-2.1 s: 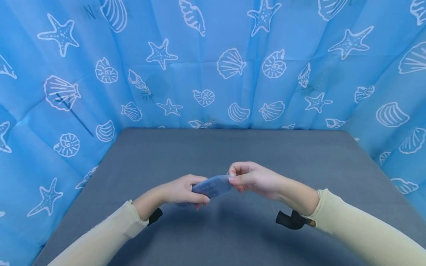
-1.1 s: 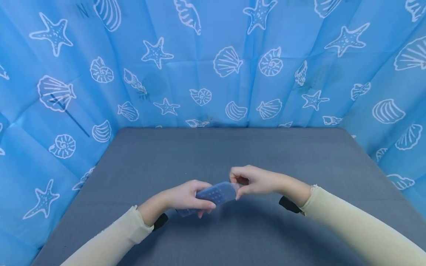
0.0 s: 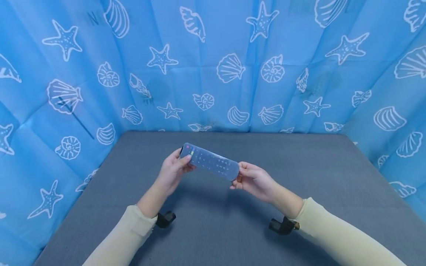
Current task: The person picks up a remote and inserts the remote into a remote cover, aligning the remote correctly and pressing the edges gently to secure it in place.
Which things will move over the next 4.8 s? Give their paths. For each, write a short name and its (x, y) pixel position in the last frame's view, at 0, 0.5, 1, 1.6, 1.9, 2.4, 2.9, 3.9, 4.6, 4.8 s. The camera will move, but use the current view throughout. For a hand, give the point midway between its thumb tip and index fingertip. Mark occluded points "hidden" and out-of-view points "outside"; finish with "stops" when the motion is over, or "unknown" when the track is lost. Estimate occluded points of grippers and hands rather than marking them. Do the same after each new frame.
remote control in translucent cover: (210, 161) (201, 158) (197, 155) (196, 154) (202, 155) (208, 153) (213, 153) (217, 160) (220, 163) (220, 164)
left hand: (196, 153) (191, 139) (190, 133) (194, 135) (201, 136) (210, 145) (212, 155) (216, 160) (219, 163) (220, 163)
right hand: (240, 169) (227, 174) (221, 170) (219, 167) (219, 170) (225, 169) (227, 171) (232, 160) (232, 156) (233, 156)

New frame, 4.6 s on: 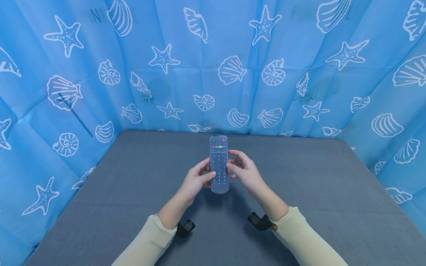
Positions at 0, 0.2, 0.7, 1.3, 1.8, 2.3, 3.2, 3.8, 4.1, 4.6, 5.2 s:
remote control in translucent cover: (219, 164) (220, 165) (221, 166) (221, 169) (223, 171) (222, 173) (221, 179) (221, 180) stops
left hand: (218, 164) (219, 164) (220, 166) (221, 169) (221, 170) (221, 172) (220, 177) (220, 178) (220, 179) (219, 180) (219, 183)
right hand: (232, 157) (232, 157) (232, 158) (234, 161) (235, 163) (234, 166) (232, 171) (233, 173) (233, 174) (233, 178) (233, 179)

